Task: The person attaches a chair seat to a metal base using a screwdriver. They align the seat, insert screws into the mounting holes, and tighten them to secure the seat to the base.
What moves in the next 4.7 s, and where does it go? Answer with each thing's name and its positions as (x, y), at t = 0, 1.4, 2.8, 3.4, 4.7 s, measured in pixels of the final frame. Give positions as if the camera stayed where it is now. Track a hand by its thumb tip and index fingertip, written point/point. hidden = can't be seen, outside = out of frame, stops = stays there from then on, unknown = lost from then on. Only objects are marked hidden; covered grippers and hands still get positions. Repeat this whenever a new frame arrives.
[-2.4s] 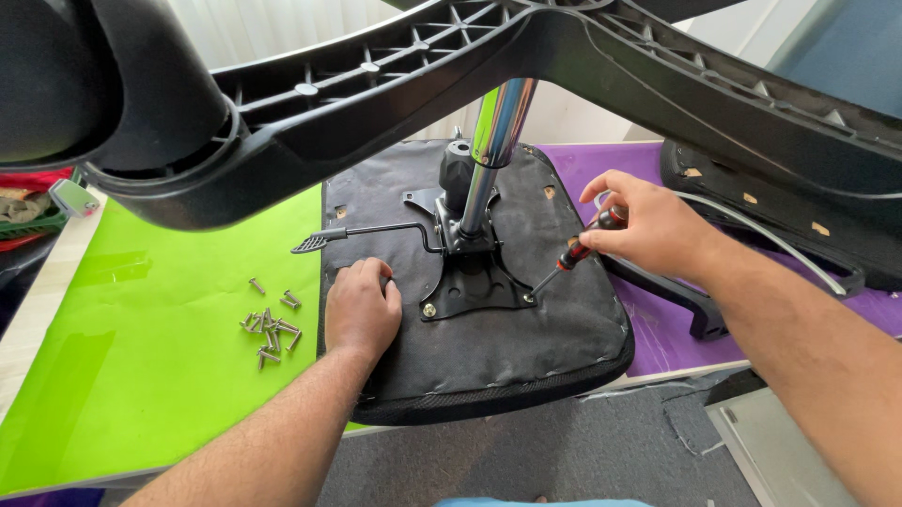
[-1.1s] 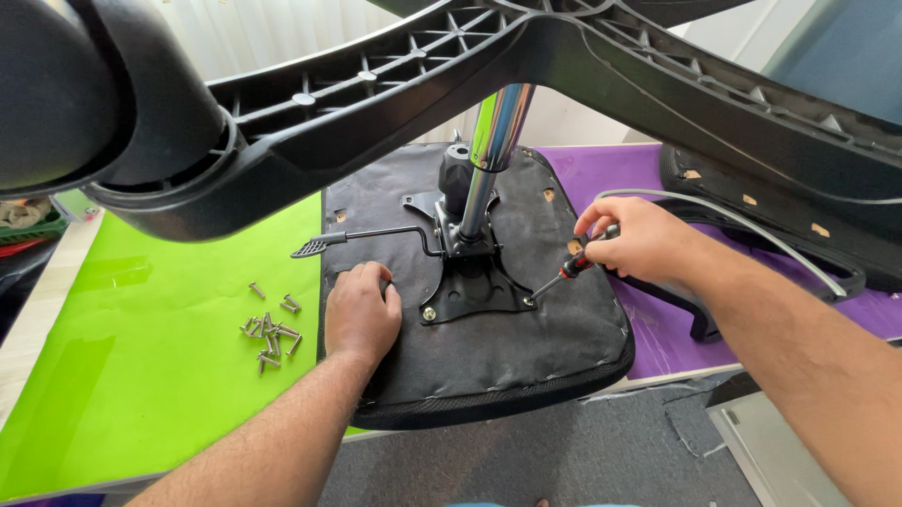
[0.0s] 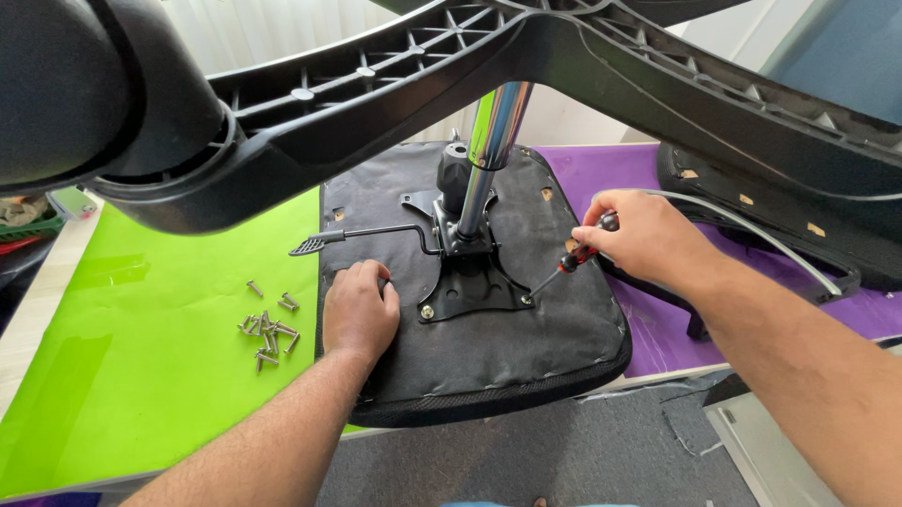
red and black screwdriver: (571, 259) (569, 251) (567, 251) (480, 253) (435, 271)
left hand: (388, 286)/(383, 279) (388, 287)/(383, 280) (386, 287)/(381, 280) (386, 288)/(381, 279) (418, 331)/(408, 280)
right hand: (580, 236)/(592, 236) (573, 239)/(569, 218) (569, 220)/(583, 221) (489, 229)/(492, 222) (435, 253)/(428, 227)

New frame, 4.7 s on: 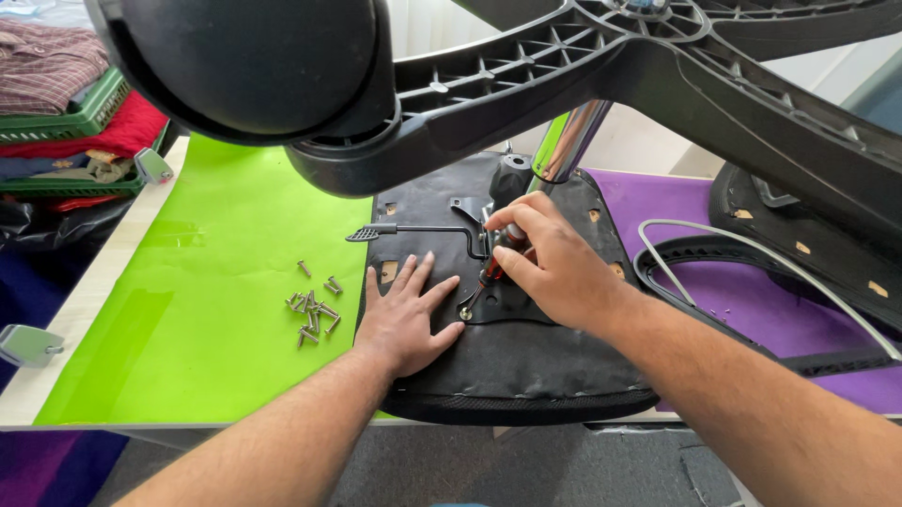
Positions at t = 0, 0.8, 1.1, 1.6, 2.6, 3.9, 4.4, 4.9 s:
red and black screwdriver: (492, 269) (491, 253) (489, 252) (492, 252) (481, 254) stops
right hand: (495, 252)/(491, 226) (504, 223)/(493, 204) (499, 224)/(492, 203) (494, 236)/(493, 212) (476, 237)/(467, 207) (488, 238)/(492, 202) (485, 230)/(494, 204) (482, 234)/(472, 187)

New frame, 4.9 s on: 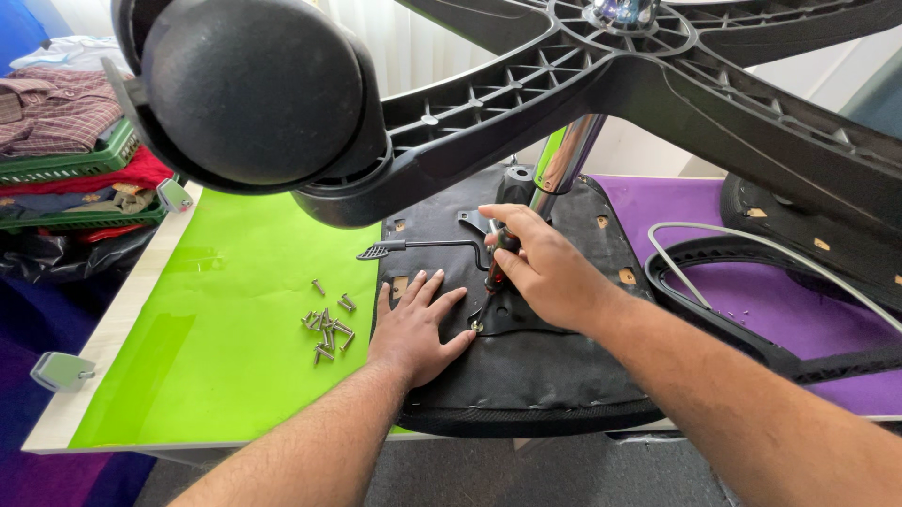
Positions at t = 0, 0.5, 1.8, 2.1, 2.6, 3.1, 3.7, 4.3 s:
right hand: (491, 253)/(479, 208) (484, 259)/(475, 211) (504, 254)/(496, 218) (499, 254)/(499, 221) (504, 253)/(500, 219) (503, 256)/(501, 221) (500, 259)/(493, 222) (484, 271)/(487, 226)

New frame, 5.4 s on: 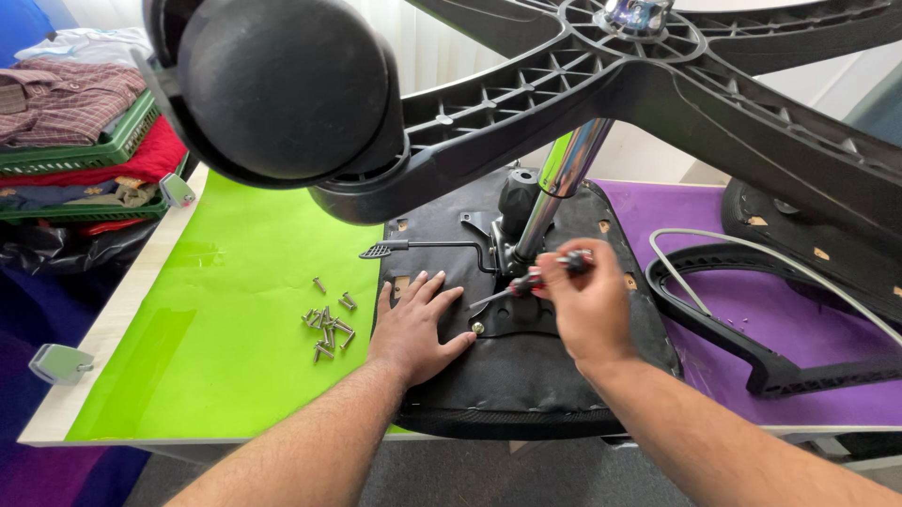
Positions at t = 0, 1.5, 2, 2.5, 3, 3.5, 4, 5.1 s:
red and black screwdriver: (527, 283) (571, 324) (576, 324) (581, 325) (592, 398) (624, 488) (615, 491) (584, 498)
pile of metal screws: (328, 324) (336, 313) (267, 285) (216, 281) (215, 295) stops
left hand: (471, 339)/(457, 288) (370, 315)/(377, 298) (293, 284)/(299, 277) (256, 263)/(242, 261) (378, 263)/(373, 271) (432, 246)/(420, 264) (412, 271)/(405, 280) (419, 239)/(397, 218)
right hand: (544, 259)/(555, 255) (611, 310)/(606, 321) (615, 312)/(612, 322) (621, 315)/(617, 324) (626, 346)/(632, 356) (573, 379)/(590, 420) (585, 392)/(605, 428) (570, 398)/(599, 424)

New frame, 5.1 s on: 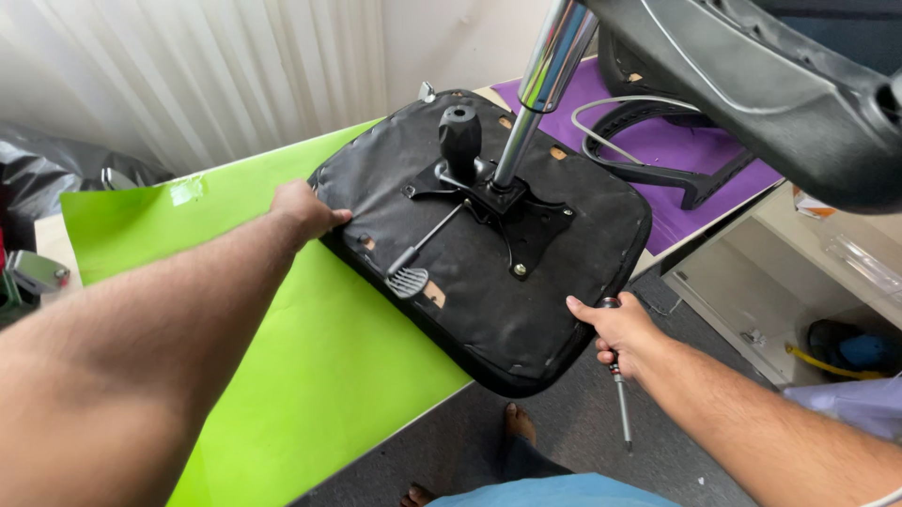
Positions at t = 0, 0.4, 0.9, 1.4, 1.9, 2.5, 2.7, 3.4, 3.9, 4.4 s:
red and black screwdriver: (617, 370) (628, 363) (630, 304) (662, 328) (657, 338) (602, 226) (597, 216) (489, 367) (490, 349) (487, 342)
black chair seat with wheeled base: (486, 230) (462, 253) (444, 254) (450, 250) (445, 252) (442, 259) (445, 271) stops
left hand: (351, 220)/(310, 209) (332, 288)/(256, 268) (347, 355)/(243, 357) (344, 361)/(269, 381) (337, 374)/(274, 374) (406, 425)/(330, 443) (409, 435)/(336, 448) (358, 313)/(335, 293) (329, 258)/(339, 238) (324, 263)/(334, 247)
right hand: (570, 300)/(600, 308) (580, 303)/(595, 307) (569, 258)/(579, 258) (575, 268)/(608, 264) (585, 278)/(619, 302) (575, 240)/(611, 245) (573, 241)/(589, 216) (430, 310)/(442, 315) (424, 293)/(434, 300) (427, 295)/(434, 298)

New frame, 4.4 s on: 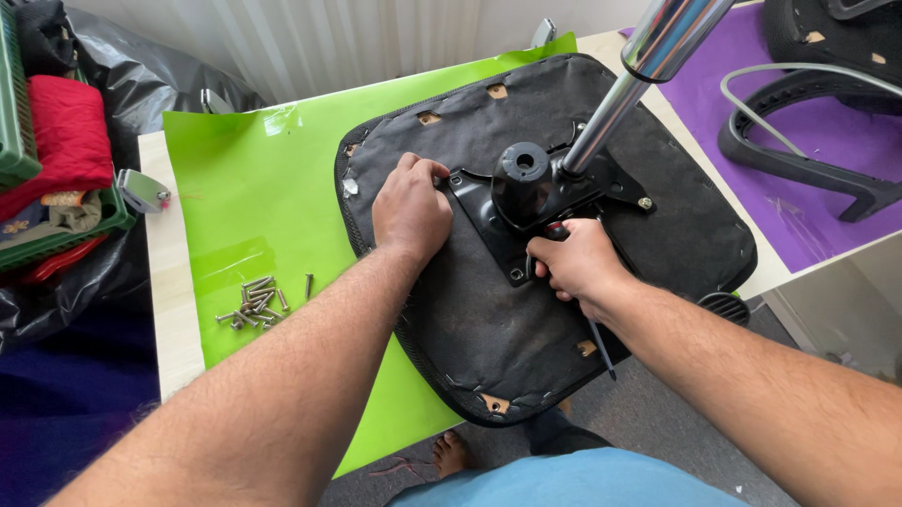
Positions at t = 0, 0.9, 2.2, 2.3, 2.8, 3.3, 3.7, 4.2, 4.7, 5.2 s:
single metal screw: hidden hidden hidden hidden hidden hidden hidden hidden (239, 280) (498, 282)
left hand: (429, 192)/(441, 178) (430, 192)/(441, 179) (434, 192)/(443, 180) (435, 194)/(443, 181) (433, 229)/(438, 205) (239, 303)/(234, 284) (241, 308)/(233, 296) (250, 317)/(250, 302) (240, 279)/(240, 280) (500, 276)/(498, 281)

